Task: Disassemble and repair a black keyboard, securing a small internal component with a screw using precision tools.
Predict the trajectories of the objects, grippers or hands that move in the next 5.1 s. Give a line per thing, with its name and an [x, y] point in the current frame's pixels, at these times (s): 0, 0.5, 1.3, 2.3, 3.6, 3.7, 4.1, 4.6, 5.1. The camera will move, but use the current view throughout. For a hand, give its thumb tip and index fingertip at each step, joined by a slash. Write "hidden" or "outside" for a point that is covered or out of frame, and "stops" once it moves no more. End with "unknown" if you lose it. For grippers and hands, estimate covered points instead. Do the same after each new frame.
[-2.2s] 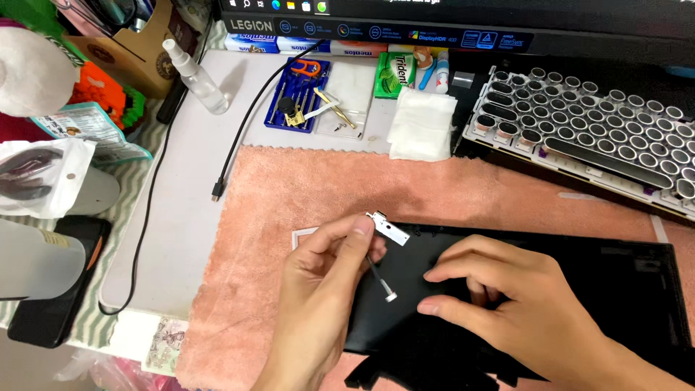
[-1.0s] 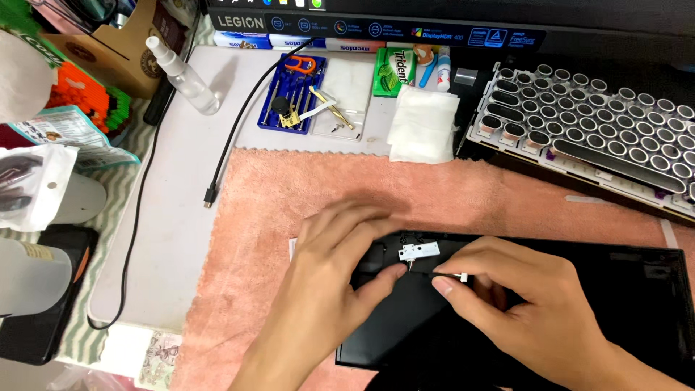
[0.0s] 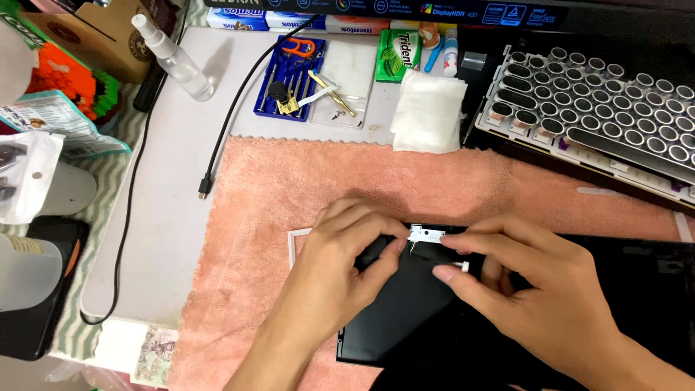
black foam sheet: [451, 371] [451, 371] [451, 371] hidden hidden hidden [622, 296] [484, 211] [567, 139]
left hand: [405, 242]/[405, 242] [409, 244]/[408, 239] [412, 244]/[412, 238] [405, 250]/[401, 234] [281, 75]/[281, 84] [283, 78]/[284, 82] [288, 79]/[292, 81] [414, 160]/[418, 125] [455, 124]/[415, 88]
right hand: [442, 267]/[444, 246] [456, 261]/[440, 234] [461, 271]/[435, 245] [453, 252]/[443, 234] [503, 340]/[479, 265] [532, 310]/[500, 279] outside [556, 208]/[540, 150] outside

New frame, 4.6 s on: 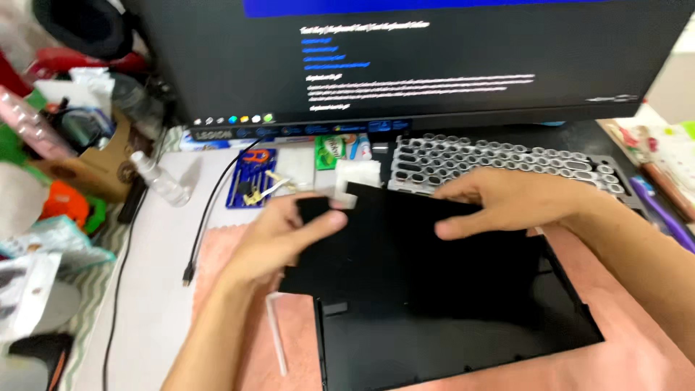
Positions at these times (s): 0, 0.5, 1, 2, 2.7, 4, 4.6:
black foam sheet: [413, 250] [449, 189] [472, 166] stops
tiny screw: hidden hidden hidden hidden hidden [295, 198] [276, 185]
left hand: [344, 216]/[345, 195] [363, 190]/[339, 173] [340, 179]/[345, 169] [234, 189]/[230, 166] [222, 179]/[226, 170] [290, 207]/[293, 198] [273, 190]/[277, 185]
right hand: [441, 230]/[430, 198] [567, 170]/[554, 174] [654, 181]/[650, 172] [297, 190]/[296, 193] [290, 198]/[297, 196] [300, 200]/[301, 197] [311, 202]/[314, 207]

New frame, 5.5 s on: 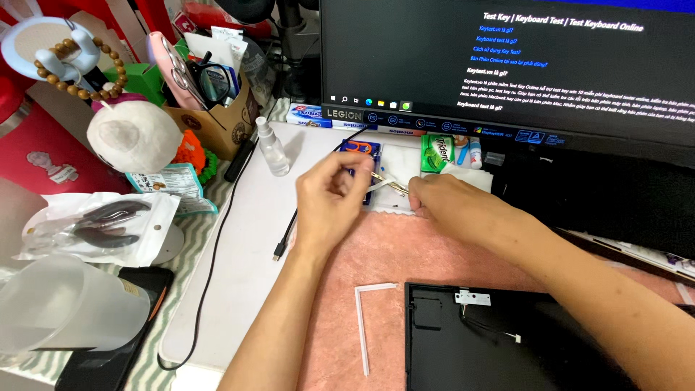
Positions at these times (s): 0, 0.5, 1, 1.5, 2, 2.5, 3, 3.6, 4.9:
silver precision screwdriver: [334, 174] [334, 174] [334, 174] [334, 174] [337, 171] [382, 149] [598, 294] [595, 272] [540, 302]
tiny screw: [333, 153] [301, 138] [298, 139] [298, 140] hidden hidden hidden hidden [477, 307]
left hand: [366, 166]/[368, 161] [300, 148]/[301, 145] [292, 146]/[295, 142] [294, 147]/[298, 145] [302, 148]/[303, 145] [307, 147]/[321, 157] [358, 159]/[367, 167] [404, 203]/[406, 197] [478, 314]/[506, 274]
right hand: [426, 213]/[427, 211] [387, 171]/[384, 169] [350, 145]/[343, 150] [345, 154]/[347, 153] [339, 142]/[342, 142] [413, 142]/[408, 149] [557, 244]/[522, 231] [572, 273]/[581, 262] [526, 298]/[522, 273]

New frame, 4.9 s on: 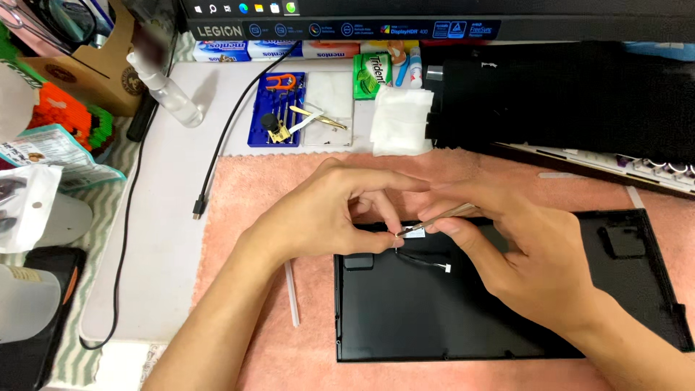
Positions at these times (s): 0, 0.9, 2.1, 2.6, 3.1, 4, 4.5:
small white circuit board with cable: [413, 231] [413, 231] [413, 231] [413, 231] [413, 231] [392, 235] [392, 235]
silver precision screwdriver: [439, 219] [403, 209] [401, 204] [403, 209] [448, 215] hidden hidden
left hand: [399, 242]/[427, 195] [397, 238]/[405, 227] [391, 232]/[401, 224] [381, 230]/[388, 230] [313, 239]/[318, 239] [335, 274]/[320, 293] [337, 269]/[343, 278]
right hand: [440, 218]/[433, 190] [406, 210]/[379, 190] [401, 205]/[381, 199] [408, 214]/[388, 215] [457, 232]/[470, 235] [398, 254]/[425, 254] [408, 244]/[429, 246]

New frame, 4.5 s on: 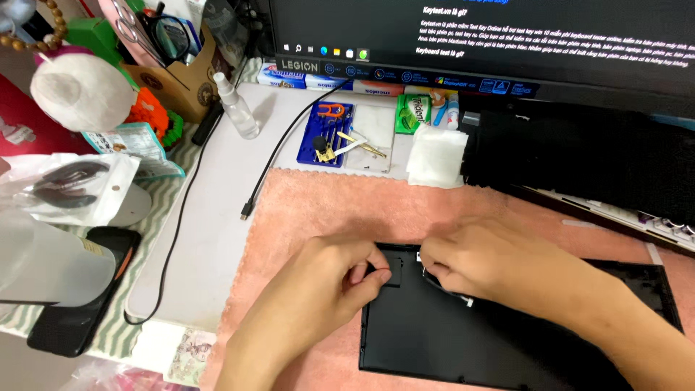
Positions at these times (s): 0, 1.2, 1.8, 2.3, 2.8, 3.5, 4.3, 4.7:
small white circuit board with cable: [420, 257] [423, 257] [427, 256] [429, 256] [436, 257] stops
left hand: [372, 280]/[377, 289] [405, 268]/[409, 265] [404, 268]/[407, 269] [405, 263]/[405, 268] [400, 272]/[392, 266] [399, 273]/[398, 255] [410, 269]/[405, 253] [412, 260]/[409, 264]
right hand: [436, 268]/[455, 273] [441, 266]/[459, 269] [441, 257]/[458, 256] [453, 256]/[470, 266] [452, 229]/[424, 204] [430, 240]/[412, 235] [426, 249]/[413, 241] [448, 227]/[430, 218]

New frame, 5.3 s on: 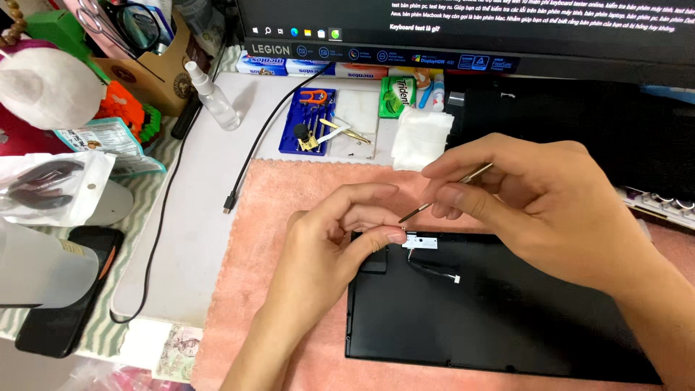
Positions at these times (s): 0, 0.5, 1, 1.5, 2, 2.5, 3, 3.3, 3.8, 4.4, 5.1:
silver precision screwdriver: [445, 193] [452, 190] [449, 190] [444, 197] [457, 229] [458, 237] [455, 234] [452, 233] [442, 244] hidden hidden
tiny screw: [402, 226] [399, 221] [392, 215] [387, 212] [397, 223] [398, 233] hidden hidden hidden hidden hidden
left hand: [399, 231]/[395, 194] [391, 223]/[387, 197] [386, 222]/[378, 199] [381, 216]/[375, 191] [390, 226]/[381, 196] [391, 230]/[370, 207] [402, 239]/[391, 221] [402, 243]/[399, 213] [398, 263]/[396, 248] [396, 263]/[407, 248] [387, 262]/[409, 245]
right hand: [444, 192]/[429, 181] [452, 187]/[441, 179] [446, 195]/[436, 182] [456, 195]/[427, 196] [441, 247]/[406, 232] [443, 250]/[391, 232] [438, 245]/[394, 231] [437, 245]/[397, 230] [441, 253]/[424, 265] [444, 252]/[438, 261] [456, 243]/[456, 242]

